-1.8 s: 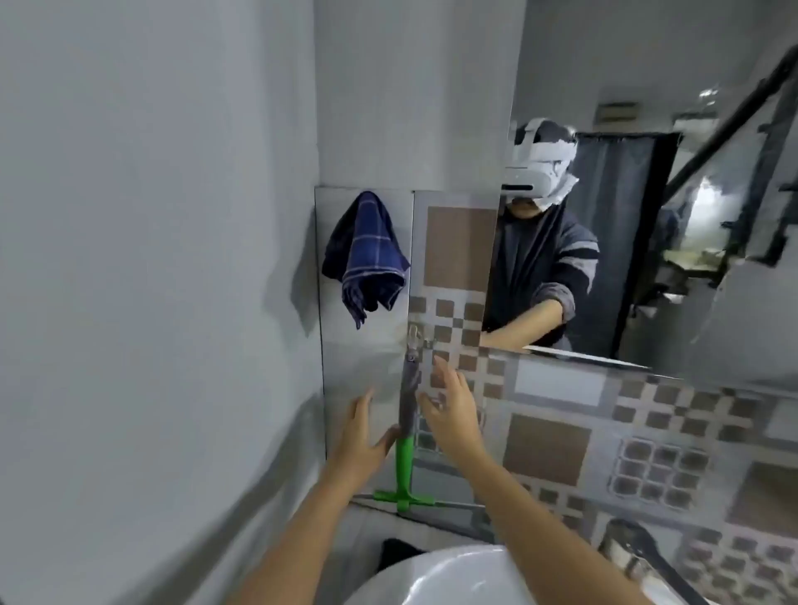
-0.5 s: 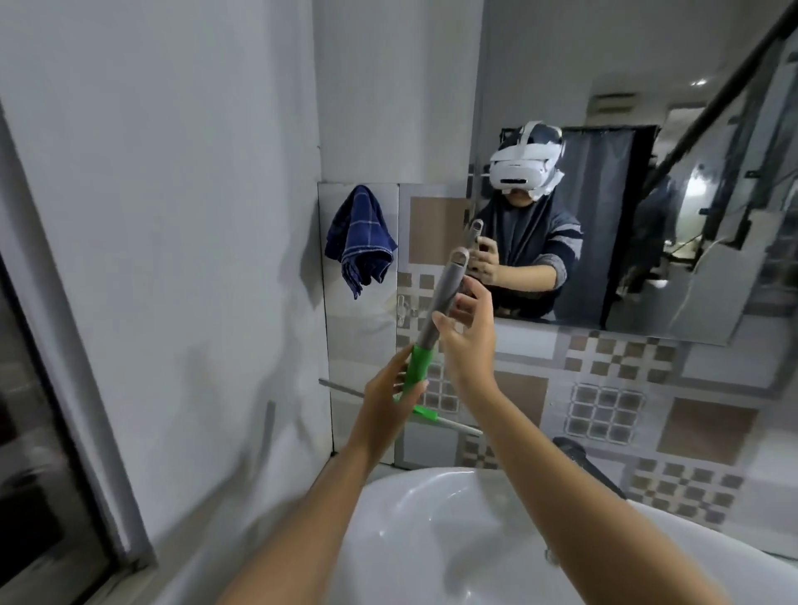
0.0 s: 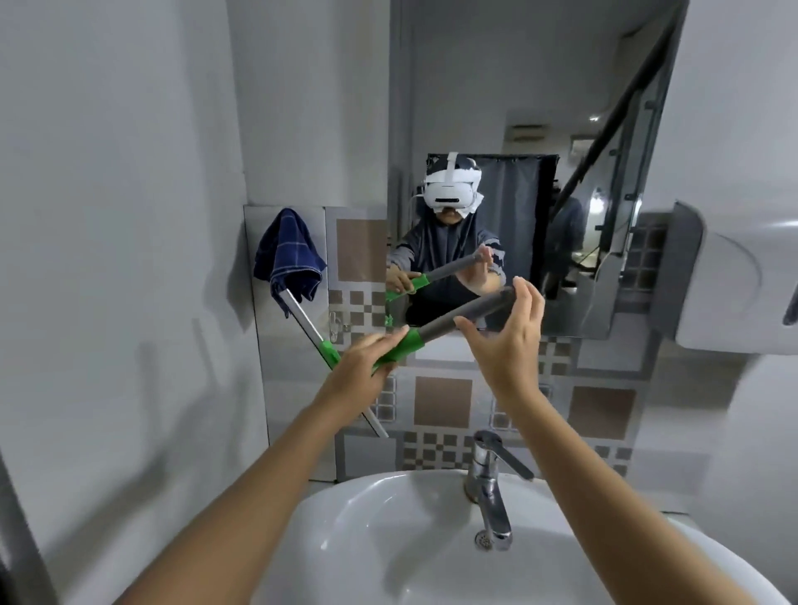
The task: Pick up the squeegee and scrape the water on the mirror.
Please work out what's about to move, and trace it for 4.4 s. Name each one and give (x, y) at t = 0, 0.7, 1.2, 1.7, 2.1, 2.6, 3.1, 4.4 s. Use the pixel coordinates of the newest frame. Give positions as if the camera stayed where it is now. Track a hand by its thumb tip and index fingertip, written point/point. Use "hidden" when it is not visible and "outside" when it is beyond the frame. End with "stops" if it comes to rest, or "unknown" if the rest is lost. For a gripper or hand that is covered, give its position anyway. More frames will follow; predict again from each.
green and gray squeegee: (404, 346) (459, 299) (481, 131) (473, 19) (469, 16) (506, 5) outside (586, 123)
left hand: (391, 361)/(403, 317) (441, 301)/(465, 275) (454, 148)/(453, 109) (449, 189)/(429, 158) (449, 195)/(428, 159) (448, 199)/(428, 162) (448, 199)/(427, 162) (438, 211)/(425, 162)
right hand: (458, 318)/(508, 278) (466, 313)/(469, 287) (491, 149)/(492, 117) (483, 27)/(479, 8) (478, 20)/(475, 4) (517, 8)/outside (623, 4)/outside (575, 144)/(571, 142)

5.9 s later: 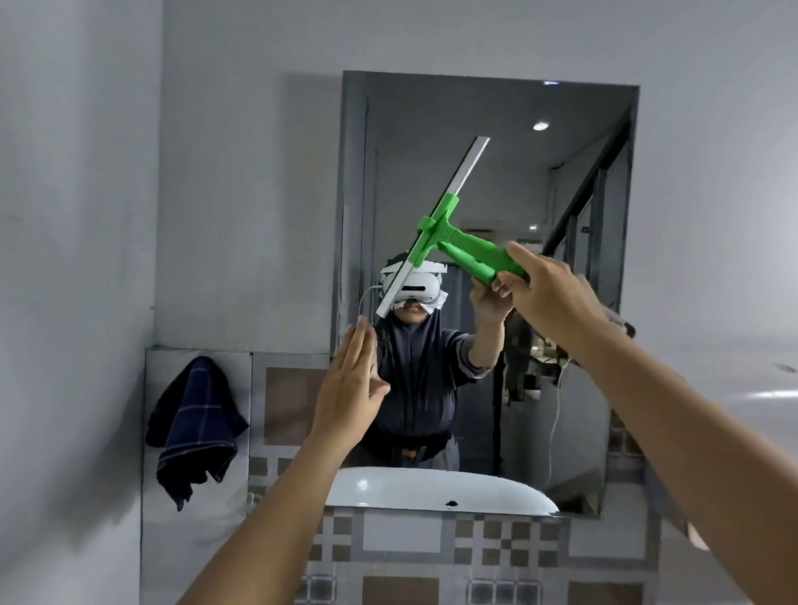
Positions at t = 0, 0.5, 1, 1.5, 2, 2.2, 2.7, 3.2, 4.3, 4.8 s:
green and gray squeegee: (495, 257) (582, 272) (585, 322) (535, 377) (456, 357) (434, 349) (419, 345) (455, 326) (563, 387) (557, 433)
left hand: (387, 387)/(367, 324) (388, 381)/(368, 320) (382, 385)/(366, 321) (374, 396)/(362, 337) (362, 404)/(361, 348) (365, 405)/(359, 347) (372, 413)/(354, 359) (380, 425)/(355, 377) (376, 322)/(357, 281) (362, 312)/(364, 266)
right hand: (505, 270)/(503, 247) (595, 290)/(590, 263) (586, 340)/(591, 315) (526, 390)/(522, 389) (448, 366)/(442, 373) (426, 358)/(423, 365) (420, 368)/(428, 345) (464, 346)/(466, 326) (570, 410)/(573, 378) (552, 457)/(562, 428)

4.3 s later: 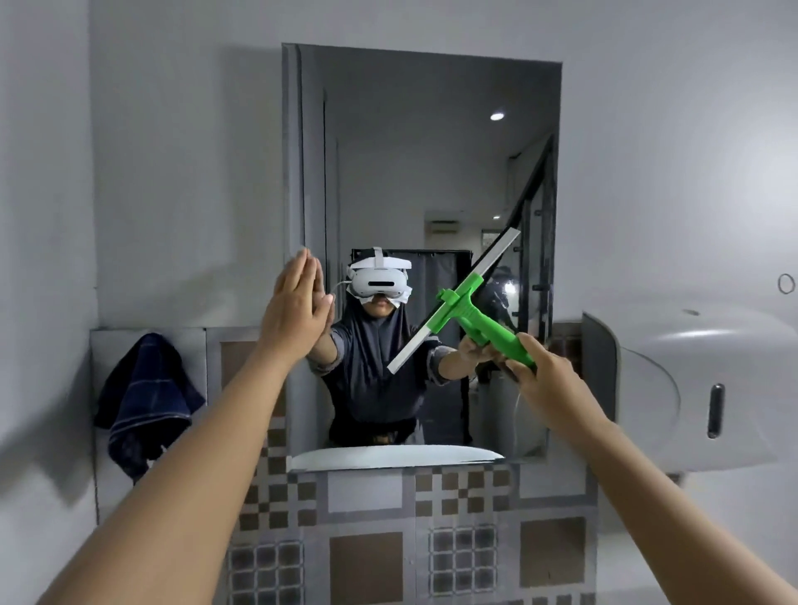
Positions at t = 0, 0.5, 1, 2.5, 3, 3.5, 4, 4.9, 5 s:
green and gray squeegee: (503, 339) (499, 381) (442, 410) (389, 423) (506, 414) (517, 448) (495, 470) (364, 513) (357, 515)
left hand: (328, 291)/(308, 252) (315, 283)/(314, 238) (313, 293)/(315, 248) (315, 301)/(311, 256) (328, 306)/(312, 266) (332, 307)/(312, 265) (334, 316)/(314, 271) (322, 348)/(314, 298) (318, 353)/(312, 303)
right hand: (509, 359)/(512, 331) (495, 402)/(504, 377) (429, 420)/(425, 428) (392, 446)/(407, 409) (513, 430)/(517, 398) (519, 469)/(526, 441) (484, 485)/(484, 484) (345, 531)/(345, 536) (339, 538)/(339, 541)

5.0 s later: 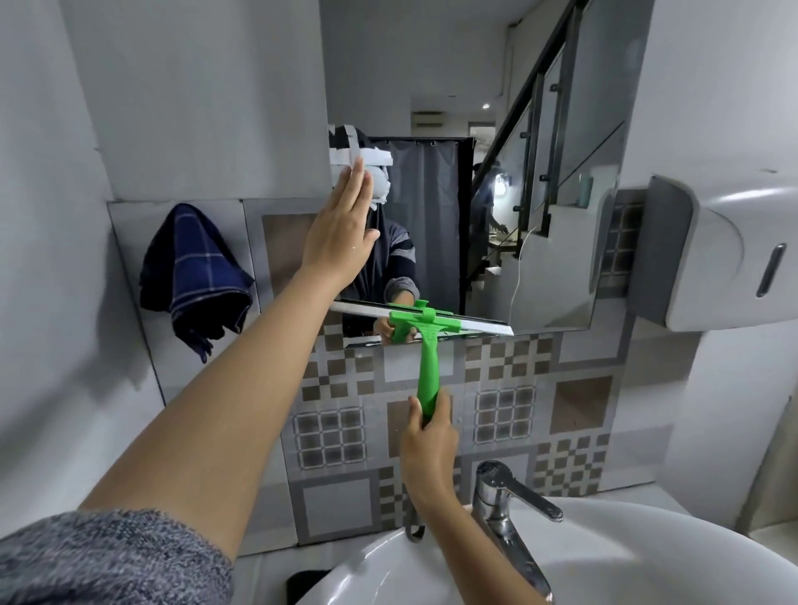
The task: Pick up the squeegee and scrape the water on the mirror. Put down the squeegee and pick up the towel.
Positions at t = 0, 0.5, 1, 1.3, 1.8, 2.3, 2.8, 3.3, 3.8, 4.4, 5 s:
green and gray squeegee: (429, 378) (429, 405) (496, 364) (520, 362) (470, 302) (329, 344) (251, 449) (258, 496) (273, 494) (287, 481) (287, 481)
left hand: (371, 226)/(364, 166) (369, 270)/(362, 217) (455, 342)/(450, 293) (472, 382)/(484, 334) (430, 353)/(413, 310) (325, 403)/(301, 358) (268, 490)/(240, 436) (268, 534)/(250, 481) (284, 527)/(265, 483) (229, 460)/(216, 437) (173, 242)/(171, 205)
right hand: (414, 397)/(414, 400) (422, 428)/(425, 425) (499, 381)/(491, 349) (533, 376)/(504, 341) (482, 308)/(493, 251) (331, 323)/(365, 271) (257, 440)/(277, 379) (265, 491)/(273, 440) (279, 490)/(283, 440) (292, 434)/(296, 399) (197, 258)/(207, 226)

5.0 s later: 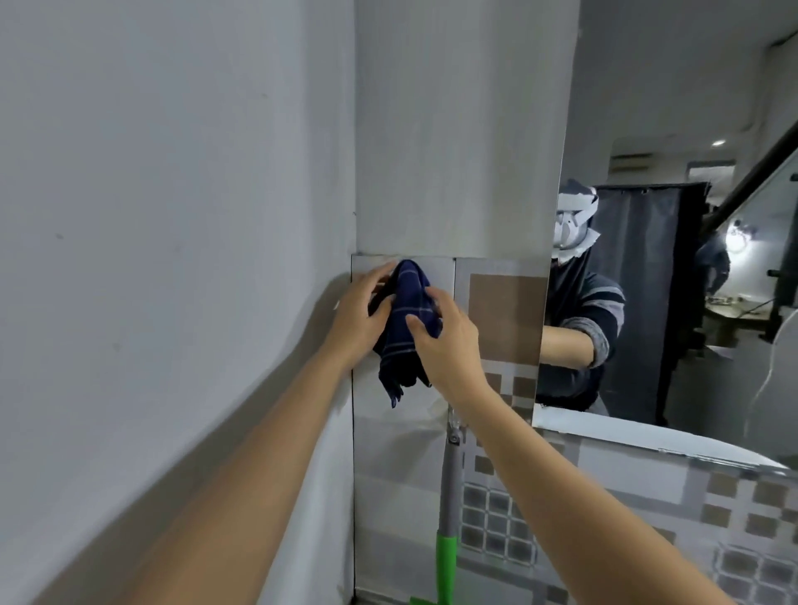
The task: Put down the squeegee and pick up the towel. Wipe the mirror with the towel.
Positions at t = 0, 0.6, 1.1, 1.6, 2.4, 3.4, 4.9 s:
blue plaid towel: (404, 327) (459, 311) (733, 403) outside outside outside outside
left hand: (393, 293)/(398, 261) (440, 264)/(431, 217) (701, 336)/(695, 312) outside (638, 75)/(614, 19) (665, 117)/(612, 62) (641, 271)/(588, 203)
right hand: (412, 311)/(423, 282) (489, 246)/(462, 228) outside/(783, 294) outside outside outside outside

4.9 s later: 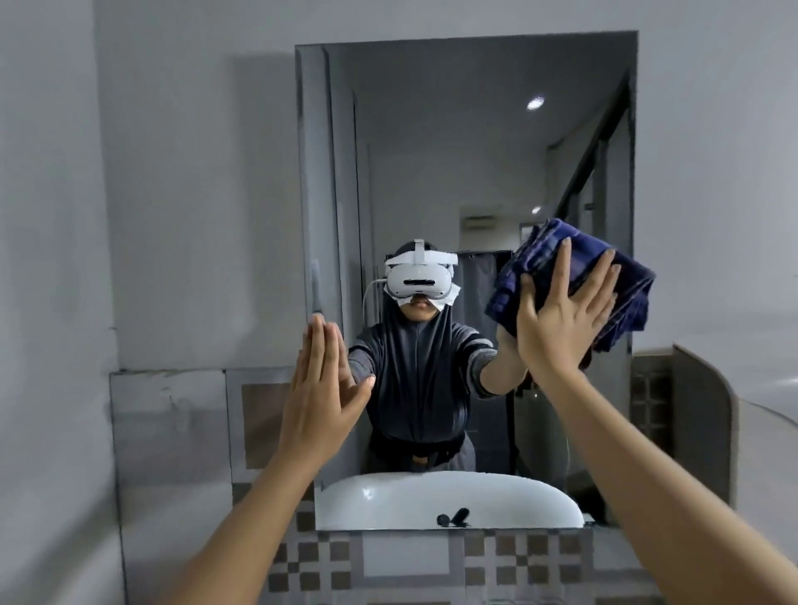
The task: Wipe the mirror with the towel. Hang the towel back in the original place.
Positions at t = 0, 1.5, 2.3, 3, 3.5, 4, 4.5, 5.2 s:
blue plaid towel: (571, 288) (488, 394) (564, 399) (474, 496) (387, 498) (378, 513) (287, 595) outside
left hand: (373, 377)/(327, 320) (368, 472)/(309, 414) (360, 447)/(314, 401) (349, 412)/(326, 363) (306, 496)/(301, 474) (308, 510)/(305, 496) (286, 504)/(298, 496) (139, 593)/(159, 579)
right hand: (524, 274)/(569, 238) (441, 383)/(481, 351) (523, 417)/(528, 368) (427, 489)/(460, 455) (347, 522)/(340, 477) (353, 541)/(344, 496) (339, 514)/(329, 494) (210, 572)/(210, 576)

